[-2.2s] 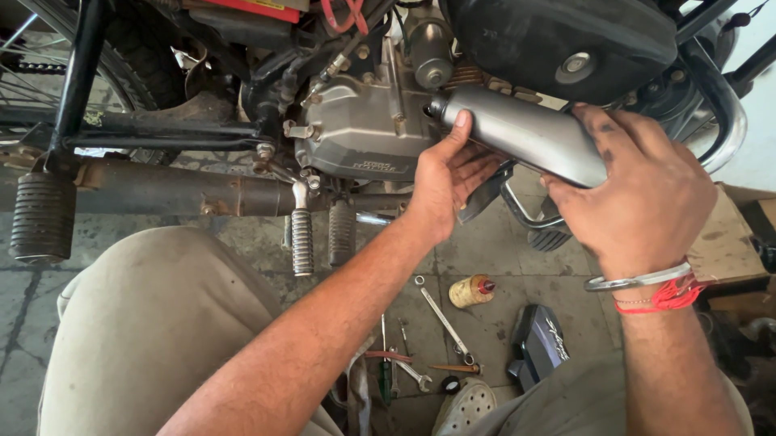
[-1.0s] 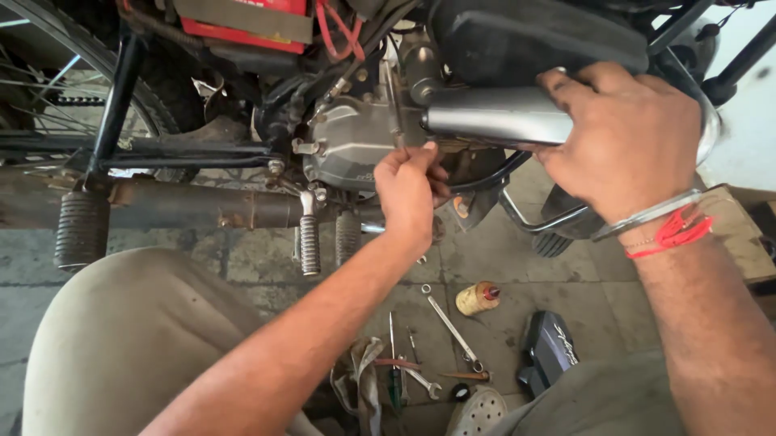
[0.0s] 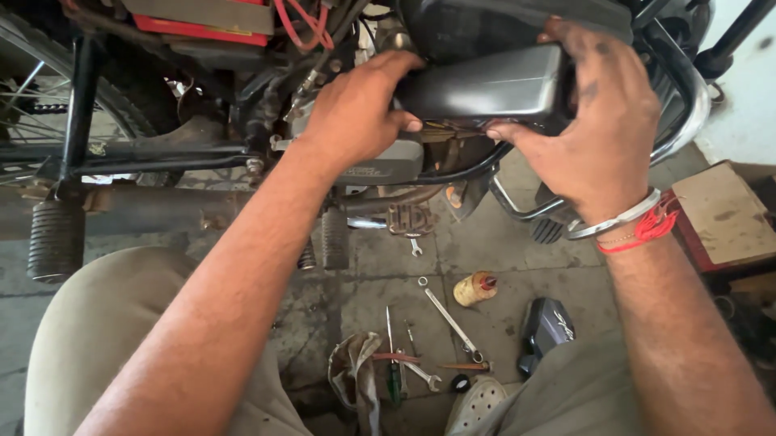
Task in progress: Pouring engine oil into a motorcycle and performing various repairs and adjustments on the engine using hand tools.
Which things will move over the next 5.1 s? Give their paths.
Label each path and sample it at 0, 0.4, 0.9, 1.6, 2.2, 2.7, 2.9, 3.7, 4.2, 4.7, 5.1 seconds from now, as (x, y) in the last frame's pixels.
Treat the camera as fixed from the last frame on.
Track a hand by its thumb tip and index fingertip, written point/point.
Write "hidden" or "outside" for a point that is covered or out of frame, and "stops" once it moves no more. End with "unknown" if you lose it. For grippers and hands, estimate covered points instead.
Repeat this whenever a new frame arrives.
right hand: (498, 132)/(557, 37) (489, 142)/(539, 29) (484, 140)/(526, 26) (485, 140)/(529, 19) stops

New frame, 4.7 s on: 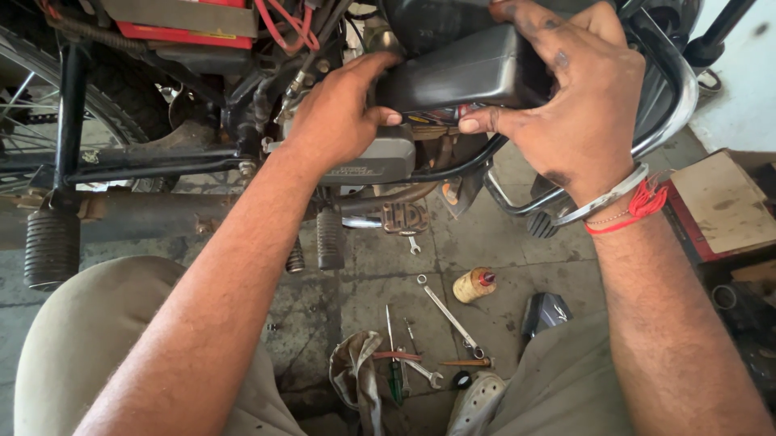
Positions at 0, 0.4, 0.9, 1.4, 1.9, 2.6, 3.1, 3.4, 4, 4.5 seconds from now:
grey engine oil bottle: (460, 76) (460, 76) (461, 76) (461, 77) (471, 132) (464, 189) (424, 198) (417, 208) (422, 198) (427, 209)
black bottle cap: (462, 379) (462, 379) (462, 379) (462, 379) (462, 379) (462, 379) (462, 379) (501, 347) (515, 298) (528, 201)
left hand: (397, 121)/(396, 58) (396, 119)/(395, 56) (396, 118)/(395, 56) (395, 117)/(393, 54) (407, 139)/(417, 81) (432, 148)/(352, 134) (441, 224)/(411, 177) (442, 222)/(412, 171) (438, 229)/(413, 169) (425, 245)/(417, 198)
right hand: (466, 134)/(504, 13) (465, 134)/(503, 14) (466, 135)/(504, 17) (467, 135)/(506, 18) (497, 156)/(534, 117) (489, 236)/(475, 226) (433, 351)/(438, 328) (464, 366)/(462, 346) (437, 295)/(441, 269) (518, 218)/(520, 169)

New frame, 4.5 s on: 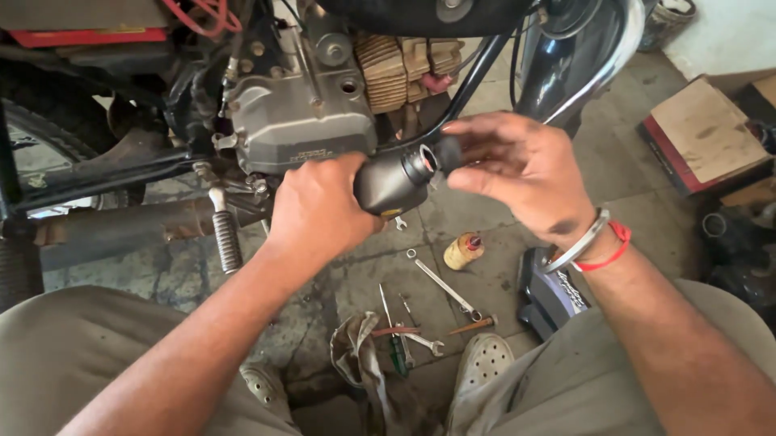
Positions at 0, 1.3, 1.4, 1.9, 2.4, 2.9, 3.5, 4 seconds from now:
grey engine oil bottle: (376, 185) (364, 198) (365, 201) (351, 193) (360, 205) (364, 202) (358, 204) (354, 189)
black bottle cap: (446, 154) (448, 194) (446, 195) (453, 213) (454, 213) (459, 210) (454, 211) (455, 217)
left hand: (379, 221)/(364, 175) (366, 222)/(390, 153) (364, 220)/(391, 157) (369, 216)/(402, 169) (373, 226)/(408, 171) (371, 220)/(404, 160) (369, 222)/(401, 163) (391, 218)/(409, 192)
right hand: (460, 178)/(454, 127) (440, 226)/(446, 179) (438, 220)/(452, 186) (444, 185)/(458, 208) (434, 212)/(466, 206) (467, 196)/(470, 196) (493, 178)/(465, 206) (472, 161)/(464, 243)

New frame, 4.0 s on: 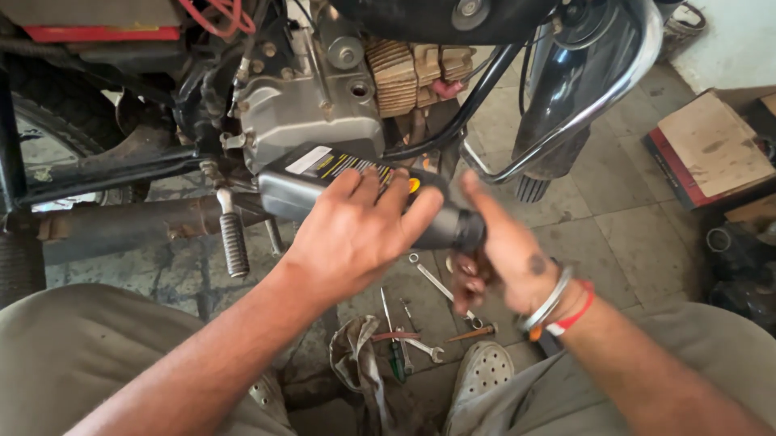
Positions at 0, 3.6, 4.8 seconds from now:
oil dipstick with screw cap: (474, 333) (474, 333) (478, 318)
dirty grey rag: (359, 367) (373, 408) (339, 375)
left hand: (398, 224)/(417, 198) outside/(5, 326) (287, 124)/(278, 138)
right hand: (482, 167)/(472, 250) (367, 372)/(364, 368) (444, 321)/(445, 311)

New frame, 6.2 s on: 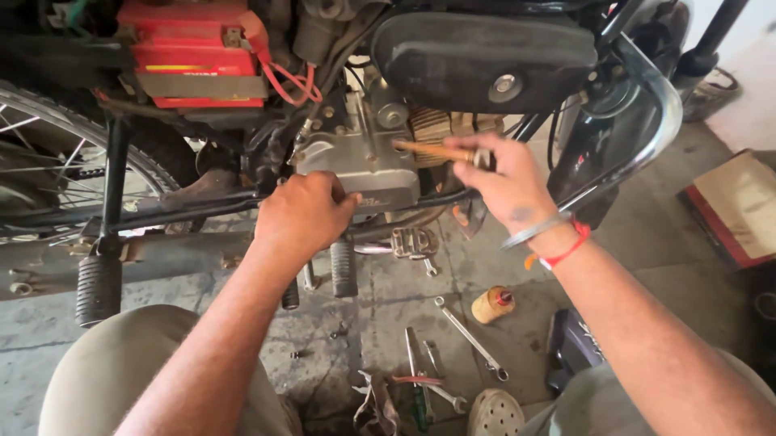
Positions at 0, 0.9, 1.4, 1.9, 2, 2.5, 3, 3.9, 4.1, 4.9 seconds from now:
oil dipstick with screw cap: (446, 151) (419, 133) (413, 135) (406, 133) (402, 136) (407, 134) (399, 142) stops
right hand: (455, 175)/(444, 146) (419, 131)/(440, 116) (408, 141)/(420, 120) (406, 135)/(417, 115) (402, 144)/(410, 122) (412, 136)/(422, 117) (399, 144)/(412, 129) (392, 136)/(413, 142) (392, 138)/(408, 141) (398, 141)/(408, 135)

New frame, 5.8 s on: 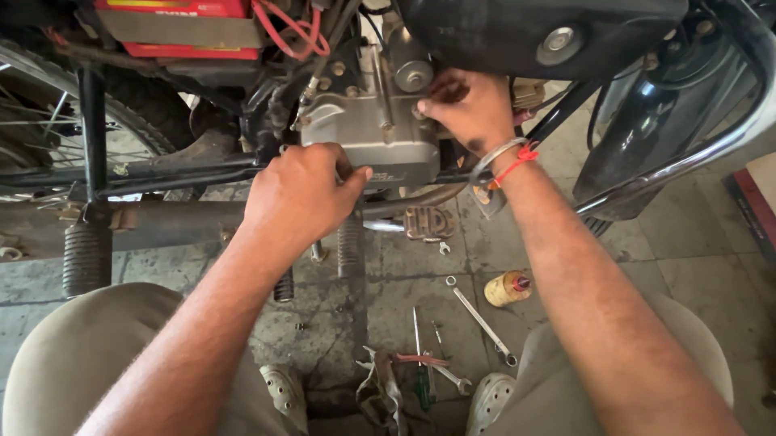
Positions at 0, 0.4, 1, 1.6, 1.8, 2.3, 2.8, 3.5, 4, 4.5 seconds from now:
red-handled pliers: (401, 358) (401, 358) (401, 358) (401, 358) (401, 358) (401, 358) (379, 368) (482, 237) (443, 160) (427, 167)
left hand: (368, 176)/(339, 177) (371, 178)/(343, 177) (406, 216)/(410, 189) (400, 223)/(394, 200) (398, 205)/(380, 188) (358, 136)/(343, 168) (361, 131)/(337, 172) (434, 174)/(408, 187) (406, 200)/(391, 158) (400, 160)/(373, 166)
right hand: (421, 104)/(433, 96) (417, 107)/(438, 99) (413, 98)/(442, 109) (410, 98)/(429, 105) (407, 105)/(425, 121) (418, 368)/(413, 361) (411, 347)/(418, 340) (503, 262)/(505, 245) (448, 187)/(447, 191) (423, 166)/(384, 166)

